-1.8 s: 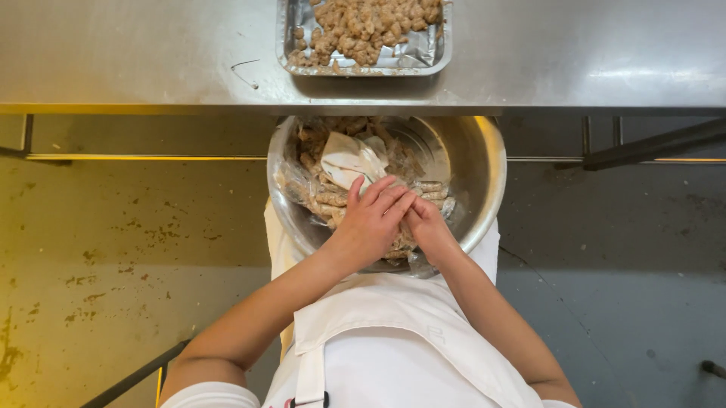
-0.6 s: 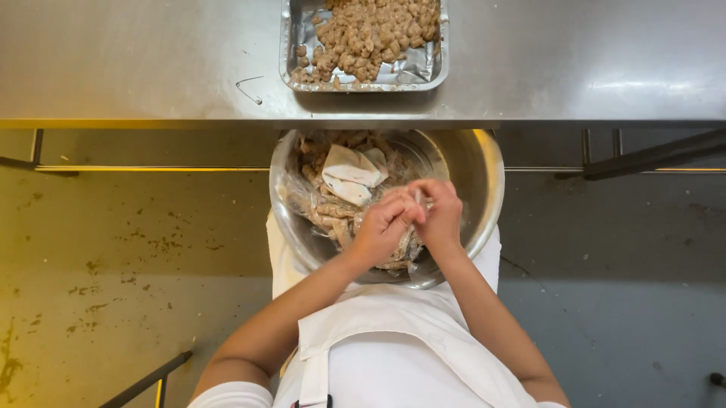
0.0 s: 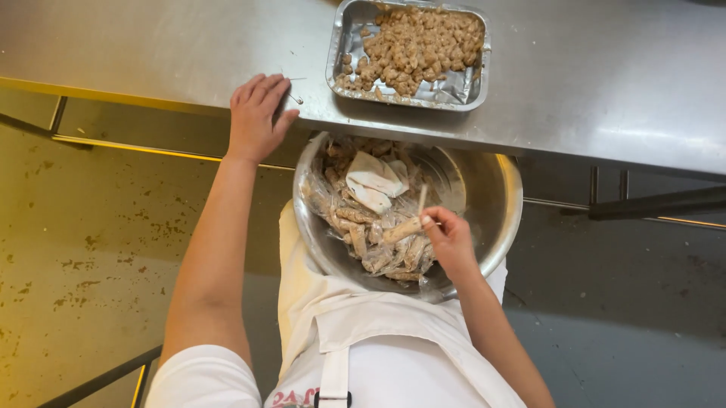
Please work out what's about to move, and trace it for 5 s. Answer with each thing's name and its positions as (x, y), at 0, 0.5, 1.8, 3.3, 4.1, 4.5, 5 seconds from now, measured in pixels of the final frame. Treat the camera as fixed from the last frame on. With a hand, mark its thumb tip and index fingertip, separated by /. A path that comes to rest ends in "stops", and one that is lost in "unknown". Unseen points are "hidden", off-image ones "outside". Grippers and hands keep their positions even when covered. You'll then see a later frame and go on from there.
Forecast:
stained white cloth: (374, 181) (374, 181) (374, 181) (378, 180) (380, 174) (352, 154) (352, 154)
open safety pin: (293, 90) hidden (288, 73) stops
plastic-wrapped food roll: (404, 229) (418, 211) (421, 232) (436, 216) (439, 197) hidden hidden
left hand: (300, 114)/(288, 85) (412, 192)/(420, 188) (418, 233)/(416, 229) (356, 144)/(366, 158) (389, 177)/(378, 135) (370, 96)/(363, 67) (425, 176)/(431, 185)
right hand: (424, 220)/(418, 218) (436, 201)/(434, 199) (424, 229)/(427, 221) (450, 210)/(441, 212) (449, 186)/(438, 182) (406, 226)/(408, 220) (423, 204)/(416, 205)

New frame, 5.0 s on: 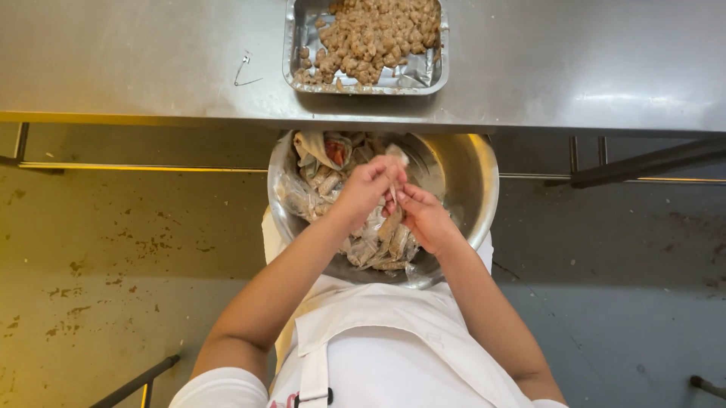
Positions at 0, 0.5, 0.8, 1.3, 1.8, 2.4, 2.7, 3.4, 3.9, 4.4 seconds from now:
stained white cloth: (321, 148) (321, 148) (321, 148) (321, 148) (321, 148) (321, 148) (321, 148) (321, 148) (368, 174) (343, 152)
plastic-wrapped food roll: (390, 222) (401, 225) (394, 227) (458, 220) (392, 209) (388, 205) (383, 219) (389, 224) (381, 201) (385, 179)
left hand: (395, 164)/(403, 172) (382, 188)/(399, 175) (385, 224)/(384, 217) (323, 82)/(340, 69) (391, 204)/(401, 213) (384, 208)/(384, 201) (378, 218)/(377, 215) (365, 174)/(365, 166) (377, 173)/(379, 167) (383, 195)/(371, 154)
right hand: (396, 192)/(389, 194) (404, 205)/(398, 214) (394, 223)/(392, 228) (461, 209)/(449, 221) (391, 193)/(390, 191) (392, 205)/(390, 202) (386, 216)/(389, 207) (390, 206)/(381, 209) (384, 182)/(380, 185) (405, 177)/(397, 165)

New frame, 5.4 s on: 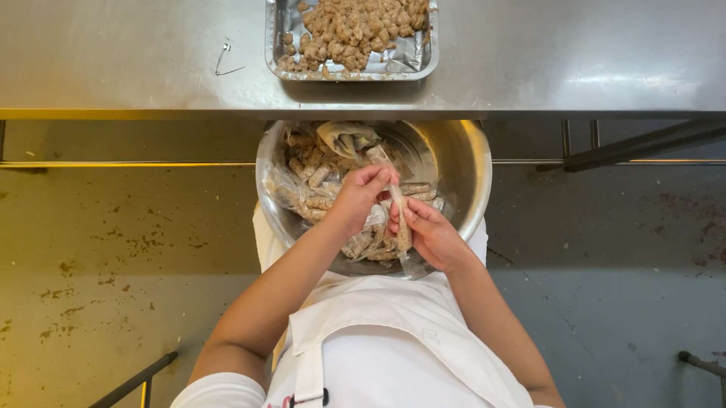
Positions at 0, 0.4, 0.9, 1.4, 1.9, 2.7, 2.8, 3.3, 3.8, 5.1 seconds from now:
stained white cloth: (347, 139) (347, 139) (347, 139) (347, 139) (347, 139) (347, 139) (347, 139) (357, 141) (383, 163) (333, 157)
plastic-wrapped food roll: (403, 227) (402, 227) (472, 202) (387, 190) (383, 200) (382, 217) (383, 214) (401, 208) (396, 206) (410, 211)
left hand: (391, 169)/(397, 174) (393, 216)/(403, 198) (349, 93)/(348, 103) (354, 185)/(348, 156) (379, 184)/(383, 181) (378, 217)/(377, 212) (380, 210)/(379, 207) (353, 164)/(356, 159) (386, 176)/(385, 159) (387, 198)/(389, 182)
right hand: (403, 207)/(391, 210) (398, 207)/(391, 216) (464, 201)/(452, 209) (393, 194)/(394, 198) (381, 200)/(383, 193) (383, 214)/(387, 208) (387, 210)/(385, 206) (402, 192)/(392, 193) (398, 181)/(391, 190) (424, 199)/(425, 198)

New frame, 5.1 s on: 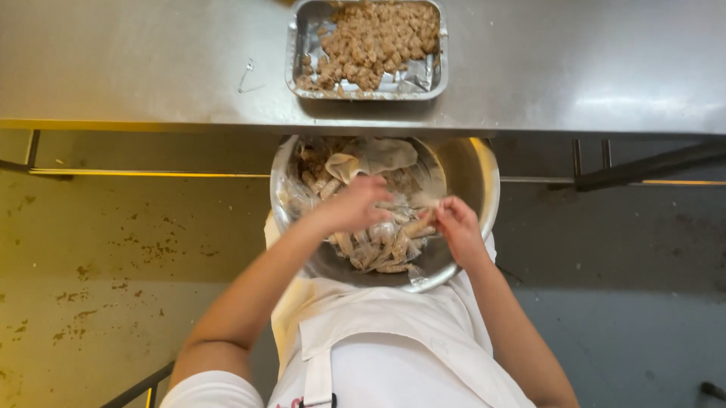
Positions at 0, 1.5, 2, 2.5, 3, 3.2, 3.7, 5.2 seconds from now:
stained white cloth: (346, 167) (346, 167) (346, 167) (346, 167) (346, 167) (346, 167) (346, 167) (376, 192)
plastic-wrapped food roll: hidden (457, 216) (401, 202) (394, 215) (394, 220) (389, 223) (396, 222) (396, 216)
left hand: (395, 211)/(397, 195) (379, 134)/(378, 130) (388, 201)/(381, 174) (391, 195)/(395, 195) (391, 221)/(388, 218) (389, 221)/(386, 214) (393, 216)/(389, 214) (377, 181)/(385, 180)
right hand: (432, 213)/(433, 213) (457, 216)/(445, 225) (408, 207)/(407, 209) (394, 211)/(395, 203) (396, 215)/(395, 207) (397, 217)/(399, 209) (400, 213)/(405, 207) (396, 204)/(390, 205)

